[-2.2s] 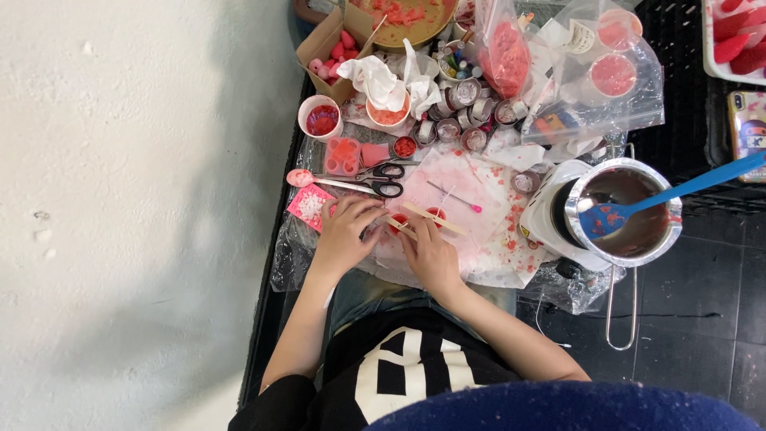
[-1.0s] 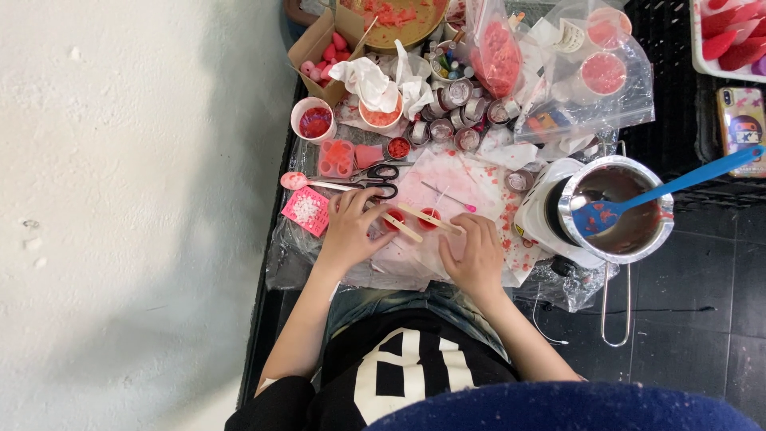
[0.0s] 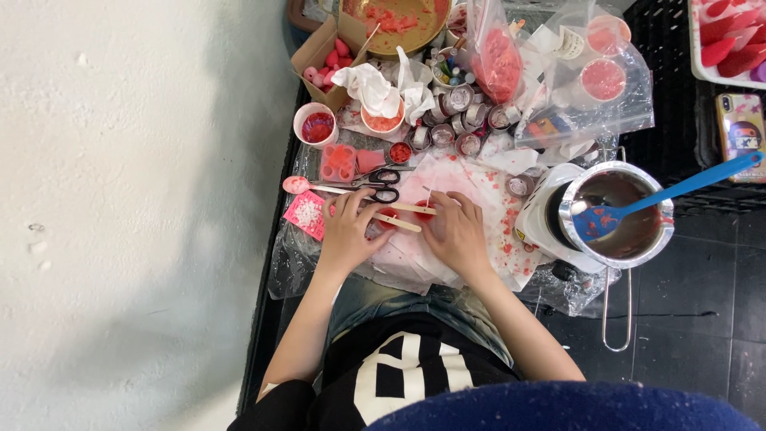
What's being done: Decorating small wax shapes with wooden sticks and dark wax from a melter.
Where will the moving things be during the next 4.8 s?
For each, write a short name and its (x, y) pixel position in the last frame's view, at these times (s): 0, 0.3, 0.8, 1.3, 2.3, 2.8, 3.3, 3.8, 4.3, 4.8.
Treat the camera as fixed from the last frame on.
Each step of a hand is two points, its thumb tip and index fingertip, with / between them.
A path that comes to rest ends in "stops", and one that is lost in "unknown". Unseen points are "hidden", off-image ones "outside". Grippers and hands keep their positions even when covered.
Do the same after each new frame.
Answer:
blue silicone spatula: (666, 194) (666, 194) (666, 194) (666, 194) (728, 250) (736, 284) (692, 262) (726, 282) (731, 307) (727, 304)
steel melting pot with wire handle: (616, 214) (616, 214) (616, 214) (616, 214) (608, 238) (614, 244) (602, 246) (618, 242) stops
wooden wick-holder stick: (410, 208) (409, 205) (427, 214) stops
left hand: (393, 233)/(380, 207) (389, 236)/(379, 209) (402, 236)/(382, 203) (596, 307)/(578, 311) (563, 295)/(563, 296) (560, 285)/(557, 274) (543, 277)/(534, 260) (566, 266)/(563, 233) (627, 263)/(640, 252) (621, 261)/(624, 252)
right hand: (424, 225)/(436, 193) (420, 224)/(431, 188) (466, 236)/(491, 199) (711, 272)/(737, 266) (727, 253)/(734, 243) (721, 284)/(732, 282) (669, 266)/(682, 260) (713, 281)/(728, 280) (724, 303)/(738, 305) (714, 300)/(730, 303)

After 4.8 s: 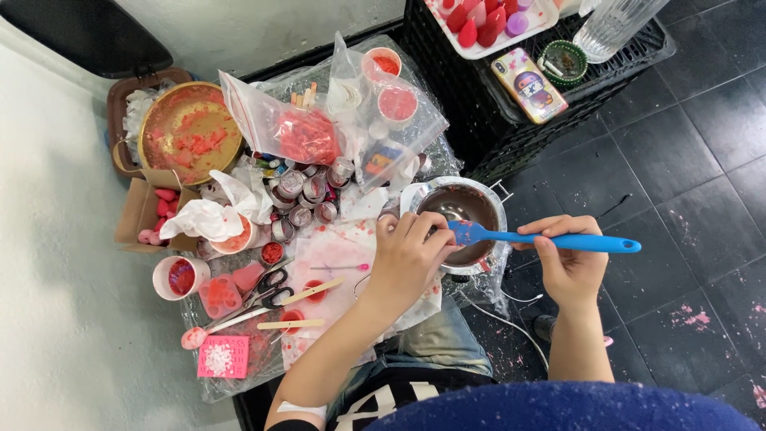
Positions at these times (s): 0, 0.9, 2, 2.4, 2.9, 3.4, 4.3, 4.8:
blue silicone spatula: (541, 238) (527, 246) (515, 238) (500, 232) (508, 232) (511, 234) (532, 236) (547, 242)
paper cup of dark red wax scraps: (178, 278) (178, 278) (178, 278) (184, 274) (183, 270) (180, 271) (292, 228) (330, 244)
left hand: (454, 250)/(449, 242) (448, 230)/(449, 218) (207, 264)/(197, 263) (176, 277)/(174, 274) (178, 268)/(172, 273) (199, 272)/(156, 266) (299, 255)/(288, 208) (327, 266)/(335, 230)
right hand: (541, 232)/(551, 229) (531, 243)/(538, 241) (537, 224)/(546, 224) (531, 215)/(538, 212) (536, 218)/(542, 219) (538, 219)/(547, 219) (554, 224)/(563, 228) (562, 238)/(579, 234)

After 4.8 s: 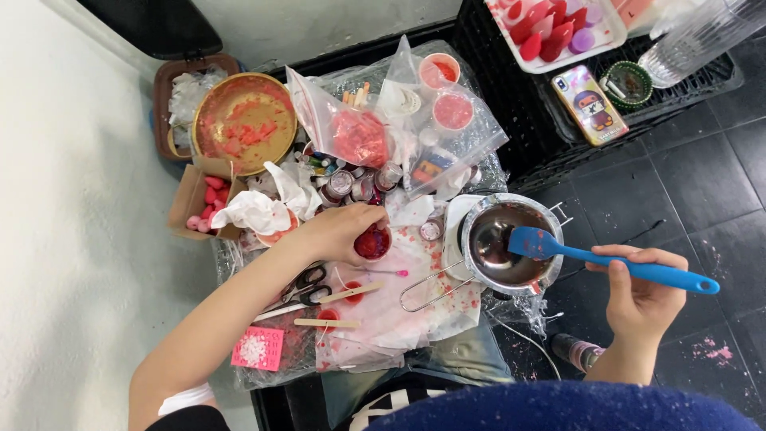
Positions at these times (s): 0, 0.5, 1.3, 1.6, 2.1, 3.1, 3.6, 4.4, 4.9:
blue silicone spatula: (610, 261) (595, 258) (576, 254) (575, 255) (570, 255) (559, 256) (557, 254) (555, 253) (562, 251)
left hand: (366, 262)/(378, 227) (429, 220)/(421, 211) (527, 210)/(523, 210) (519, 208)/(521, 206) (466, 212)/(462, 207) (490, 213)/(491, 203) (493, 207)/(495, 193) (459, 197)/(466, 193) (364, 226)/(373, 225)
right hand: (615, 258)/(635, 255) (601, 252)/(618, 243) (578, 250)/(594, 243) (576, 252)/(594, 244) (573, 252)/(590, 244) (562, 251)/(578, 245) (558, 251)/(576, 244) (559, 251)/(577, 243) (566, 248)/(583, 240)

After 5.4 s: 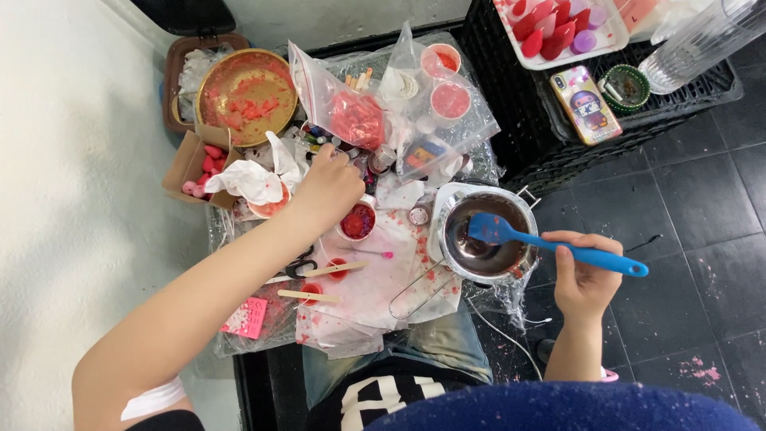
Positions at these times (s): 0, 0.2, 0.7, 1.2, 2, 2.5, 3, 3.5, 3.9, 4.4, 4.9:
blue silicone spatula: (555, 247) (562, 243) (555, 240) (554, 240) (558, 247) (566, 250) (553, 244) (540, 222) (556, 234) (536, 259) (559, 259)
left hand: (349, 190)/(345, 193) (392, 208)/(397, 201) (504, 263)/(500, 259) (507, 272)/(505, 261) (482, 240)/(475, 237) (355, 204)/(354, 206) (435, 261)/(417, 226) (429, 277)/(427, 238) (448, 287)/(429, 265) (446, 281)/(429, 268) (445, 281)/(427, 270)
right hand: (562, 245)/(578, 239) (569, 240)/(585, 236) (552, 234)/(572, 233) (552, 237)/(572, 236) (555, 244)/(575, 241) (569, 249)/(590, 243) (552, 237)/(575, 236) (536, 217)/(556, 211) (554, 236)/(561, 228) (532, 264)/(540, 259) (553, 260)/(567, 255)

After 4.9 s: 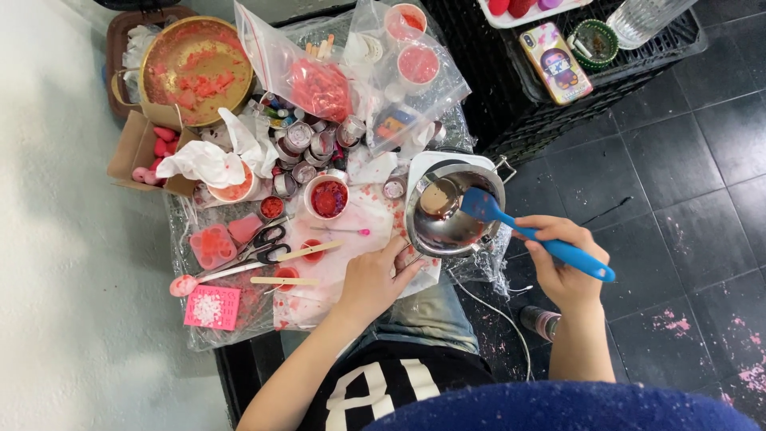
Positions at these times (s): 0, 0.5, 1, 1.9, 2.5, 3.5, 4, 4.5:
blue silicone spatula: (535, 236) (519, 241) (522, 223) (501, 232) (529, 202) (503, 238) (500, 240) (506, 243)
right hand: (529, 237)/(542, 231) (514, 237)/(528, 238) (524, 229)/(547, 220) (502, 239)/(504, 238) (529, 201)/(537, 191) (499, 246)/(507, 247) (500, 244)/(505, 245) (506, 252)/(512, 252)

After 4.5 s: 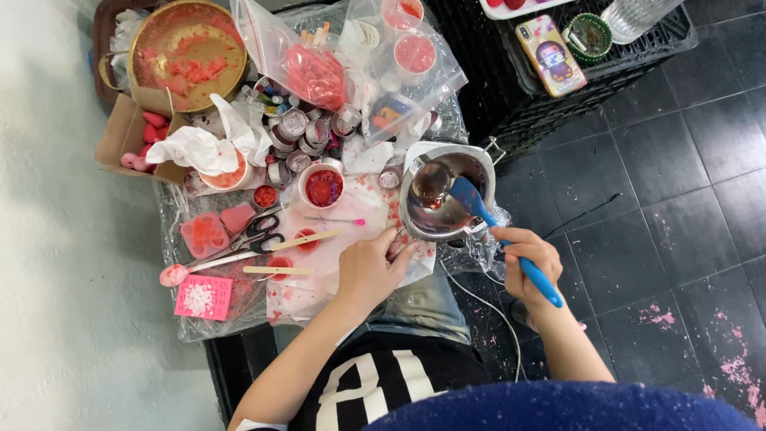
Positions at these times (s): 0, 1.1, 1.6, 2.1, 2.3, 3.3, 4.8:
blue silicone spatula: (504, 239) (506, 233) (520, 221) (505, 161) (504, 166) (548, 199) (318, 156)
steel melting pot with wire handle: (448, 193) (446, 193) (449, 195) (455, 201) (456, 201) (462, 198) (462, 198)
left hand: (416, 247)/(394, 251) (416, 246)/(394, 252) (419, 250)/(395, 254) (428, 253)/(407, 248) (428, 251)/(405, 226) (349, 287)/(348, 279) (324, 181)/(315, 162)
right hand: (504, 248)/(510, 248) (510, 236)/(509, 239) (534, 223)/(530, 216) (517, 154)/(526, 138) (525, 154)/(525, 144) (582, 187)/(578, 190) (305, 179)/(294, 132)

